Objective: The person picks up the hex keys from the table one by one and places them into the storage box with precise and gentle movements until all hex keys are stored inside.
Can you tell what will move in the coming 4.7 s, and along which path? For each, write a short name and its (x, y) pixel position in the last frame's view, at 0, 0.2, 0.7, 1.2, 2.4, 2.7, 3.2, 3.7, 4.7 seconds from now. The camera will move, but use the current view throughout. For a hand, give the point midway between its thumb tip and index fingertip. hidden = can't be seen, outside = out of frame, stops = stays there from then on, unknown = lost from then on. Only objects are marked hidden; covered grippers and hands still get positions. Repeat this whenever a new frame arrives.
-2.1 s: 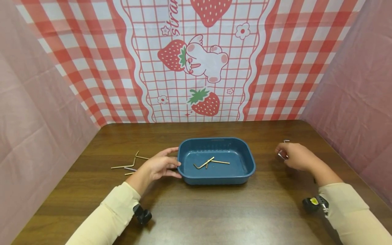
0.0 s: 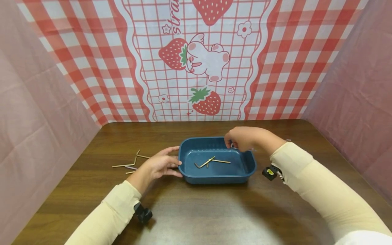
long silver hex key: (235, 147) (228, 146) (217, 151) (215, 154) (221, 162) stops
right hand: (239, 147) (232, 146) (222, 151) (220, 152) (223, 152) (228, 151) (241, 149) (258, 149) (288, 155)

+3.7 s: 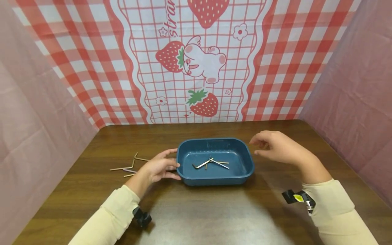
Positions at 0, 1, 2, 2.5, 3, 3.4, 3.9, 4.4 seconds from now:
black hex key: (312, 168) (312, 168) (307, 166) (305, 165) (301, 160) (298, 156) (289, 157) (276, 148)
right hand: (256, 150) (285, 155) unknown

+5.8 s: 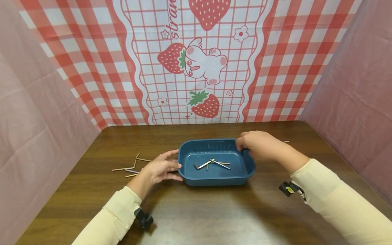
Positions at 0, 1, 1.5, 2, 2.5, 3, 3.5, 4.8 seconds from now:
black hex key: (246, 150) (232, 153) (227, 159) (227, 173) stops
right hand: (249, 150) (231, 152) (226, 155) (223, 158) (217, 153) (220, 150) (231, 145) (263, 141)

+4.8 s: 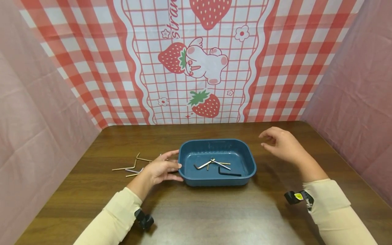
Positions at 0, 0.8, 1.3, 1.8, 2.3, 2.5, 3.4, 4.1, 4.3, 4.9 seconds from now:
short silver hex key: (289, 158) (289, 158) (288, 158) (287, 158) (286, 158) (285, 157) (274, 156) (264, 151) (261, 149) (251, 149)
right hand: (264, 141) (278, 147) (282, 153) (283, 155) (290, 157) (288, 156) (276, 157) (268, 152) (264, 150) (255, 148)

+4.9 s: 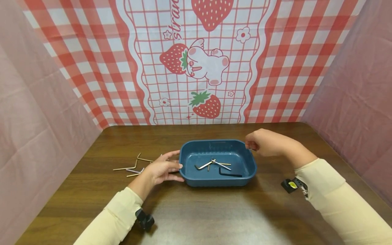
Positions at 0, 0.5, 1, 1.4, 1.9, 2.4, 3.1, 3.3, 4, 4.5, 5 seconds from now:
short silver hex key: (252, 150) (238, 151) (231, 155) (225, 157) (229, 161) stops
right hand: (256, 149) (244, 151) (237, 154) (230, 157) (225, 156) (223, 153) (237, 141) (240, 138) (257, 134) (274, 135) (285, 140)

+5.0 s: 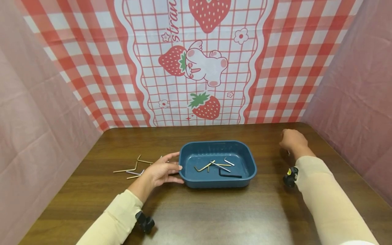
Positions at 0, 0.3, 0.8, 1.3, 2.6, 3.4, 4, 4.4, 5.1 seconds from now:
small silver hex key: (288, 151) hidden hidden hidden (269, 145) (255, 141) (241, 147) (230, 152) (218, 156)
right hand: (285, 141) (285, 144) (286, 146) (283, 148) (272, 146) (259, 143) (243, 147) (234, 152) (223, 157)

